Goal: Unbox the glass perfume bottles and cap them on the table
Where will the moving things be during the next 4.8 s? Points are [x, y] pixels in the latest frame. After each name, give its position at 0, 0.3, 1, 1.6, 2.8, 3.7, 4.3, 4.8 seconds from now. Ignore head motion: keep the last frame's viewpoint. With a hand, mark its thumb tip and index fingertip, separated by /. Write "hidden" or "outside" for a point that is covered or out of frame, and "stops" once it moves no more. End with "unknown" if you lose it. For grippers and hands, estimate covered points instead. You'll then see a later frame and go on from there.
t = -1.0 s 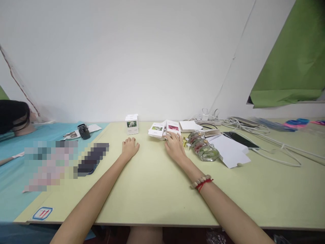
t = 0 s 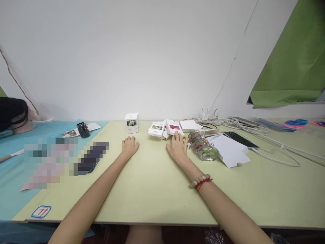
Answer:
white carton with dark green flower picture: [132, 125] [132, 125] [132, 125] [132, 125] [132, 124] [140, 131] [147, 141] [149, 142]
left hand: [137, 143]/[135, 140] [138, 143]/[135, 140] [138, 143]/[135, 140] [138, 143]/[135, 140] [131, 131]/[126, 130] [142, 141]/[138, 141] [146, 152]/[141, 149] [146, 153]/[146, 143]
right hand: [169, 144]/[173, 136] [169, 142]/[172, 131] [158, 147]/[155, 141] [154, 151]/[150, 146] [148, 156]/[148, 148] [149, 154]/[151, 140] [152, 145]/[157, 131] [151, 147]/[159, 130]

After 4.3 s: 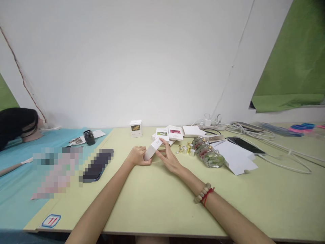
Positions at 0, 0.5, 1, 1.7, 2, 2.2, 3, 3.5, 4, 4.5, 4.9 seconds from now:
left hand: [151, 159]/[146, 156] [151, 160]/[151, 150] [151, 157]/[153, 141] [146, 152]/[149, 144] stops
right hand: [157, 152]/[162, 138] [156, 154]/[163, 137] [156, 159]/[161, 140] [157, 153]/[157, 154] [158, 154]/[157, 153] [160, 155]/[157, 151] [160, 154]/[160, 146] [156, 159]/[153, 155] [158, 156]/[155, 148] [158, 157]/[156, 152] [158, 155]/[158, 153]

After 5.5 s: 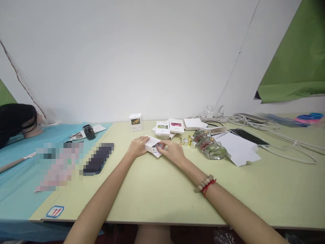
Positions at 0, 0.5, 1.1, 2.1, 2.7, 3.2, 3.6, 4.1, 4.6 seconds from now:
white carton with dark green flower picture: [153, 145] [154, 146] [153, 143] [151, 143] [151, 141] [150, 141] [150, 140] [146, 138] [145, 138]
left hand: [148, 147]/[150, 139] [149, 148]/[155, 141] [146, 145]/[150, 136] [148, 147]/[154, 137] [151, 148]/[160, 147] [151, 145]/[160, 143] [150, 144]/[159, 142] [146, 142]/[153, 139] [147, 143]/[155, 140]
right hand: [159, 148]/[158, 144] [158, 149]/[158, 147] [158, 145]/[158, 144] [159, 147]/[160, 145] [161, 147]/[162, 151] [160, 144]/[162, 150] [160, 143]/[162, 148] [166, 141]/[167, 145] [169, 142]/[171, 141]

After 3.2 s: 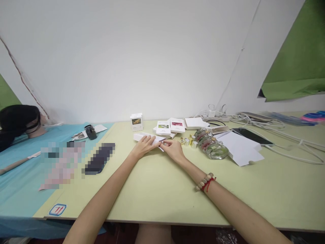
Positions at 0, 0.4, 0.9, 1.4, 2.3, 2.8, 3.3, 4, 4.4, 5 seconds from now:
small glass sample vial: hidden hidden [166, 139] [169, 140] [184, 128] [182, 131] [184, 133] [180, 136] [181, 135] [183, 144]
left hand: [151, 145]/[160, 143] [151, 144]/[159, 142] [147, 142]/[153, 139] stops
right hand: [160, 144]/[163, 149] [160, 143]/[162, 148] [166, 141]/[168, 145] [169, 141]/[172, 141] [184, 129]/[185, 124] [183, 131]/[183, 130] [185, 131]/[186, 132] [181, 135]/[179, 134] [180, 134]/[181, 134] [182, 142]/[184, 141]

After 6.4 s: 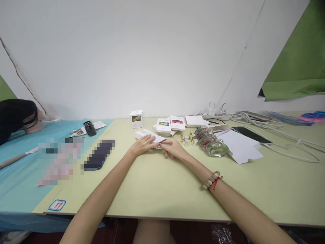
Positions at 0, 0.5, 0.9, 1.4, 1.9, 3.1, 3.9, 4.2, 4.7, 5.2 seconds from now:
left hand: [153, 145]/[158, 144] [154, 146]/[162, 145] [154, 147]/[164, 147] [153, 144]/[163, 141] [152, 142]/[158, 140] [155, 147]/[165, 147] [156, 147]/[163, 145] [157, 146]/[162, 144] [155, 146]/[160, 143] [152, 144]/[157, 142]
right hand: [160, 145]/[159, 147] [162, 144]/[161, 145] [163, 146]/[162, 146] [163, 145]/[164, 150] [164, 144]/[164, 148] [165, 146]/[161, 144] [163, 143]/[161, 140] [163, 143]/[163, 140] stops

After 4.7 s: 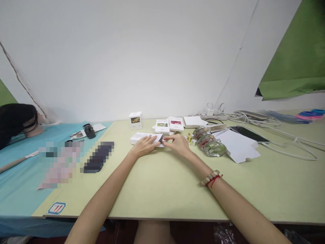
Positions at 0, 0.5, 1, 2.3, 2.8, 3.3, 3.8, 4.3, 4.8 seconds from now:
white carton with dark green flower picture: [147, 138] [146, 137] [146, 137] [148, 136] [146, 136] [143, 133] [133, 125] [138, 131] [143, 130]
clear glass perfume bottle: [162, 139] [160, 141] [159, 141] [159, 142] [161, 142] [165, 147] [166, 143] [165, 143] [195, 159]
left hand: [154, 147]/[159, 144] [150, 145]/[156, 143] [150, 145]/[156, 143] [153, 146]/[154, 143] [149, 144]/[152, 142] [144, 138]/[146, 132] [129, 127]/[126, 122] [133, 133]/[131, 130] [139, 135]/[138, 132]
right hand: [165, 142]/[164, 140] [164, 143]/[164, 142] [163, 143]/[163, 145] [161, 145]/[168, 150] [166, 141]/[172, 147] [167, 142]/[174, 147] [163, 142]/[168, 136] [164, 148]/[159, 140] [192, 165]/[187, 153]

